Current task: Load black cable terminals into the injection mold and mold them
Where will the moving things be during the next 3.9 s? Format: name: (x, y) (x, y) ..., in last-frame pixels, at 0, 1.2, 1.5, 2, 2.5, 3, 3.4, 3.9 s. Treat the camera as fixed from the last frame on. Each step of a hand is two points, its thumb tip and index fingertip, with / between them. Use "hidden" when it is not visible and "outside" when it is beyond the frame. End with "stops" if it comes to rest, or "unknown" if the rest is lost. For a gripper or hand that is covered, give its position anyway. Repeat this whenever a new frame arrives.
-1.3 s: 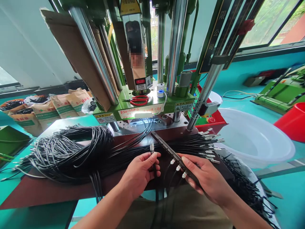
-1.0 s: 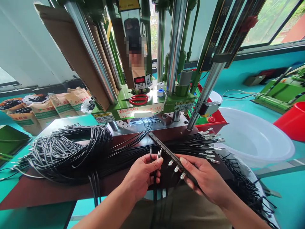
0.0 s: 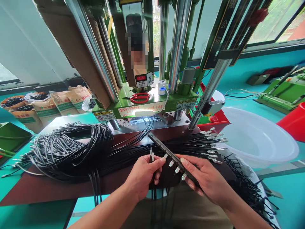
dark metal terminal holder bar: (172, 155) (171, 159) (170, 160) (171, 161) (169, 162) (168, 163) (164, 162) (149, 170)
bunch of black cables with metal terminals: (160, 176) (159, 180) (158, 180) (159, 181) (159, 182) (158, 184) (160, 183) (155, 188)
left hand: (166, 158)/(162, 163) (160, 159)/(157, 163) (161, 160)/(157, 165) (154, 155)/(155, 160) (154, 158)/(152, 171) (153, 157)/(149, 172) (137, 149)/(137, 155) (155, 125)/(154, 127)
right hand: (181, 159)/(172, 155) (179, 162)/(170, 158) (179, 163)/(170, 159) (179, 164)/(170, 159) (178, 166)/(170, 160) (178, 168)/(168, 162) (177, 176)/(170, 167) (164, 173)/(162, 174)

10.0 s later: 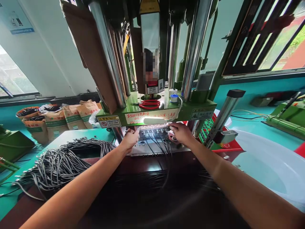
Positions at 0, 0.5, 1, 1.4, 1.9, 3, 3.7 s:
bunch of black cables with metal terminals: (162, 148) (160, 151) (158, 155) (156, 156) (155, 160) (158, 151) (159, 152)

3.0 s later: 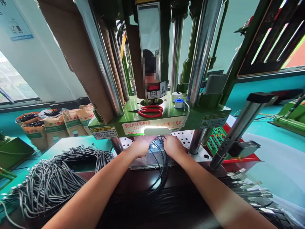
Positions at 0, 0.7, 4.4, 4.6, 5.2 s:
bunch of black cables with metal terminals: (162, 162) (162, 164) (161, 172) stops

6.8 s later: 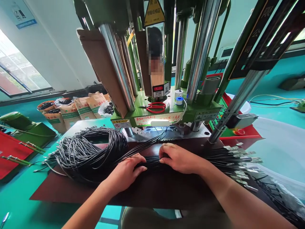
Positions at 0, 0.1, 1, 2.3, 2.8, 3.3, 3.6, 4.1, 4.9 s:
bunch of black cables with metal terminals: hidden hidden hidden (167, 159) (185, 162) (233, 185) (216, 189) (211, 189) (212, 187)
left hand: (145, 168)/(147, 163) (144, 167)/(147, 164) (144, 166)/(145, 164) (145, 161)/(142, 166) (146, 172)/(145, 168) (228, 211)/(231, 194) (220, 198)/(218, 202) (214, 194)/(205, 191) (214, 194)/(205, 194)
right hand: (161, 160)/(161, 160) (160, 160)/(161, 160) (164, 163)/(163, 161) (186, 160)/(188, 158) (243, 156)/(230, 154) (247, 149)/(236, 149) (241, 155)/(226, 148) (230, 149)/(221, 143) (221, 140)/(211, 142)

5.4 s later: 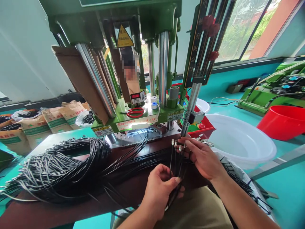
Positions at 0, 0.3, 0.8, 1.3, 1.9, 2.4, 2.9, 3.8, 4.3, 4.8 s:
dark metal terminal holder bar: hidden hidden hidden hidden hidden (152, 139) (163, 144) (168, 149) (167, 152) (171, 153)
bunch of black cables with metal terminals: (177, 170) (177, 169) (175, 171) (176, 168) (173, 172) (162, 178) (160, 180) (165, 184) stops
left hand: (183, 176)/(172, 174) (180, 174)/(176, 174) (176, 172)/(172, 174) (179, 178)/(176, 178) (177, 169)/(174, 170) (163, 167)/(161, 169) (166, 169)/(162, 169) (176, 168)/(174, 176) (178, 168)/(174, 177) (170, 168)/(167, 167)
right hand: (185, 142)/(182, 139) (181, 143)/(181, 137) (177, 149)/(177, 141) (176, 142)/(176, 138) (166, 149)/(161, 147) (153, 142)/(151, 141) (173, 149)/(168, 147) (177, 154)/(170, 150) (175, 157)/(168, 152) (181, 159)/(174, 153)

